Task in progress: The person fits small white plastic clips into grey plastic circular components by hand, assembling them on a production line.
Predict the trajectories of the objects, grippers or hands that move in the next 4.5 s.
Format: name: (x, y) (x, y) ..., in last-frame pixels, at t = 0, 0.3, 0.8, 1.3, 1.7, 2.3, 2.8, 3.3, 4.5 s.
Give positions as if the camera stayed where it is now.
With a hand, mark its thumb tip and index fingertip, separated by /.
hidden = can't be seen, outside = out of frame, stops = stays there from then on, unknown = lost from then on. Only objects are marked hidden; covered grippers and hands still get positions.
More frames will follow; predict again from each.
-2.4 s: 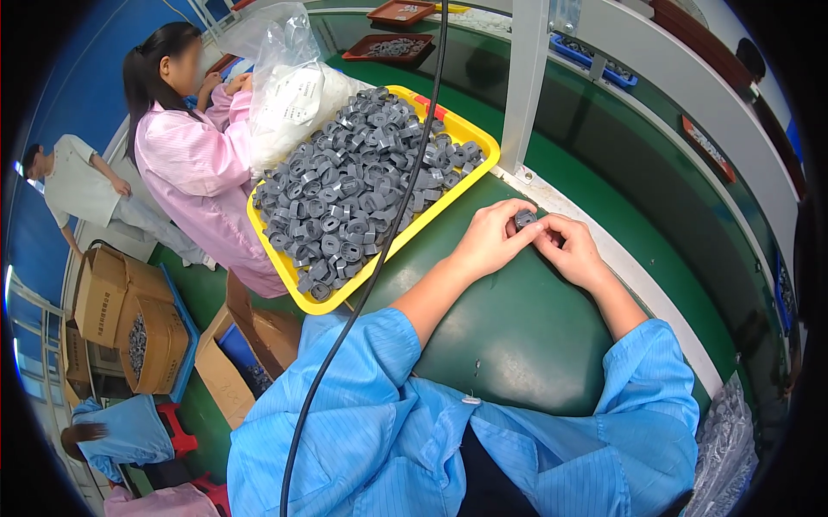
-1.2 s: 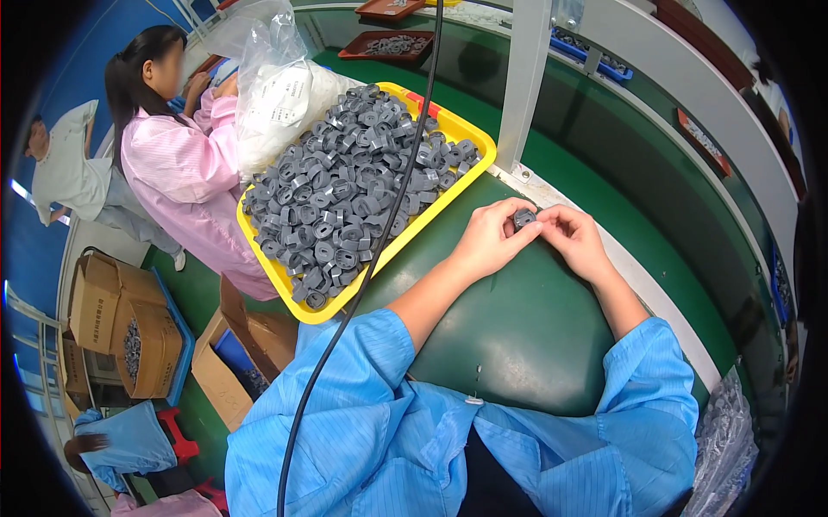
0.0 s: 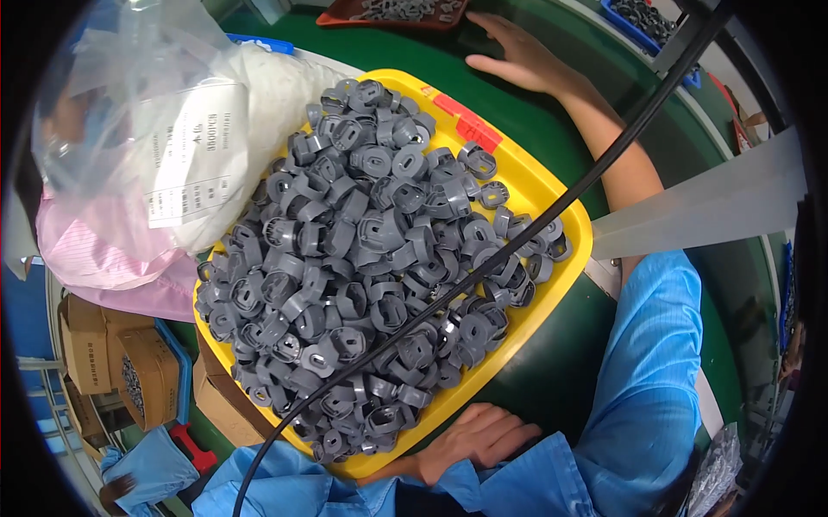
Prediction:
red plastic tray: (392, 12) (405, 28) (583, 90) (672, 155) (699, 400) hidden hidden hidden hidden
pile of small white clips: (399, 9) (486, 34) (596, 95) (673, 157) (712, 417) hidden hidden hidden (609, 406)
grey circular component: hidden hidden (511, 447) (505, 433) (587, 333) (554, 293) (594, 326) (589, 310) hidden
left hand: (518, 451)/(537, 425) (510, 451)/(533, 430) (518, 462)/(532, 431) (513, 439)/(518, 417) (583, 323)/(597, 319) (541, 281)/(569, 276) (597, 313)/(596, 321) (587, 291)/(597, 310) (607, 352)/(591, 346)
right hand: (472, 52)/(471, 19) (449, 59)/(450, 10) (630, 141)/(631, 126) (692, 170)/(687, 170) (749, 382)/(746, 374) (750, 432)/(763, 425) unknown

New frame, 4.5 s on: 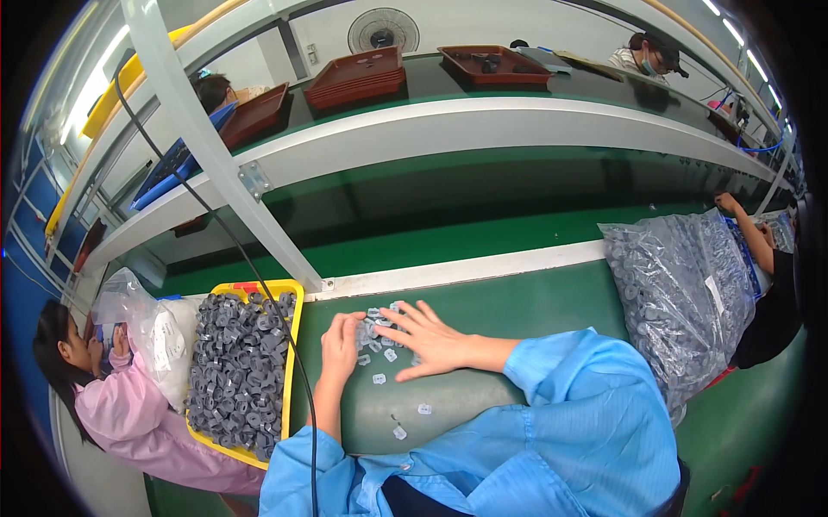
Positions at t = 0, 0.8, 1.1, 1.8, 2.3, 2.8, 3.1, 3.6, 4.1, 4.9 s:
pile of small white clips: (379, 336) (374, 339) (375, 332) (361, 337) stops
grey circular component: hidden (314, 343) (306, 346) (312, 321) (316, 303) (321, 301) (320, 302) (323, 305) (332, 305) (332, 300)
left hand: (349, 317)/(356, 324) (298, 342)/(319, 342) (293, 345)/(315, 343) (316, 292)/(330, 292) (340, 308)/(328, 290) (344, 304)/(329, 293) (344, 304)/(328, 294) (350, 303)/(331, 296) (361, 309)/(343, 297) (350, 314)/(340, 294)
right hand: (403, 381)/(377, 328) (414, 435)/(384, 422) (378, 391)/(370, 382) (352, 281)/(350, 282) (354, 316)/(357, 309) (344, 292)/(345, 293) (342, 298)/(337, 295) (339, 302)/(341, 298) (349, 300)/(347, 300) (350, 288)/(342, 290)

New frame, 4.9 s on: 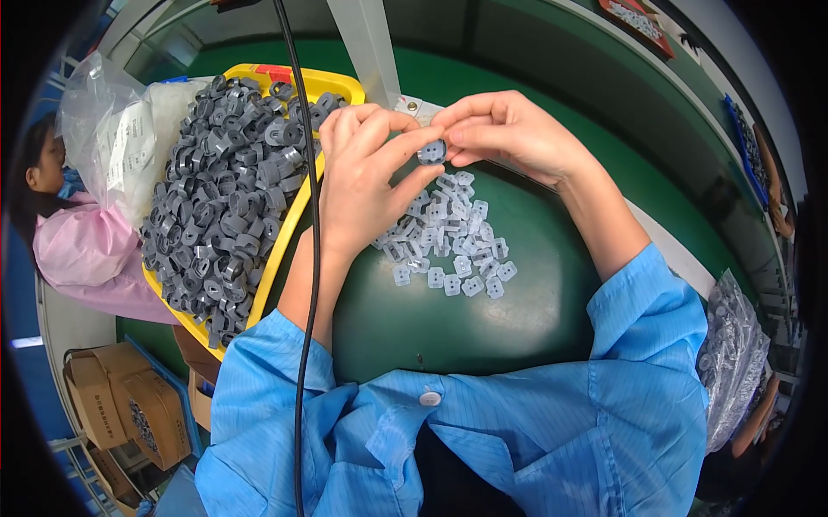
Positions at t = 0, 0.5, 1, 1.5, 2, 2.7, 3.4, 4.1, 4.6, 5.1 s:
grey circular component: (432, 151) (425, 171) (525, 86) (643, 154) stops
grey circular component: hidden hidden hidden (423, 145) (416, 151) (429, 151) (445, 157) (454, 140) (537, 106) (537, 106)
grey circular component: hidden hidden hidden hidden (399, 164) (416, 168) (428, 171) (426, 151) (413, 141) (427, 149)
grey circular component: hidden hidden hidden hidden hidden hidden hidden (407, 157) (395, 154) (398, 171)
small white clip: hidden hidden hidden (462, 167) (453, 166) (431, 154) (446, 157) hidden hidden hidden
small white clip: hidden hidden hidden hidden hidden hidden hidden (461, 178) (462, 181) (427, 152)
left hand: (427, 173)/(432, 136) (469, 178)/(461, 142) (290, 137)/(269, 134) (428, 159)/(409, 144) (426, 165)/(418, 139) (440, 165)/(430, 133) (455, 177)/(451, 136) (441, 160)/(428, 126) (432, 156)/(419, 122) (443, 163)/(428, 130)
right hand: (450, 135)/(432, 129) (460, 158)/(442, 135) (521, 94)/(524, 73) (489, 148)/(483, 141) (459, 168)/(474, 160) (438, 160)/(448, 152) (454, 145)/(453, 141) (465, 137)/(463, 119) (465, 190)/(477, 175) (437, 149)/(440, 140)

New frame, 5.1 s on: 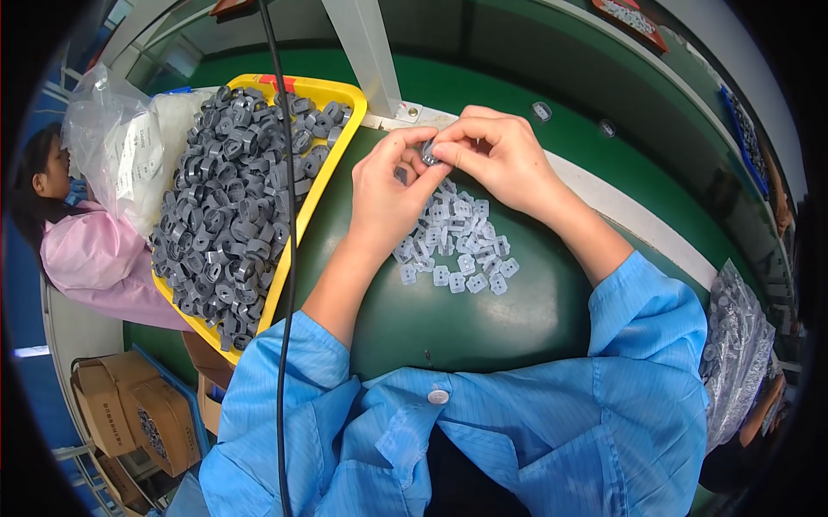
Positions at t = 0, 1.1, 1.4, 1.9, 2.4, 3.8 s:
grey circular component: (430, 153) (448, 187) (439, 156) (518, 108) (543, 105) (543, 105)
grey circular component: (401, 174) hidden hidden (376, 150) (405, 149) (424, 147)
small white clip: (430, 155) (449, 186) (441, 155) hidden hidden hidden
small white clip: hidden hidden hidden (450, 185) (444, 185) (425, 148)
left hand: (444, 165)/(429, 134) (453, 203)/(468, 164) (450, 180)/(449, 138) (405, 140)/(378, 125) (401, 125)/(416, 126) (443, 157)/(423, 131)
right hand: (439, 152)/(441, 144) (458, 181)/(450, 174) (464, 133)/(445, 132) (508, 113)/(510, 102) (459, 195)/(452, 177) (435, 150)/(443, 146)

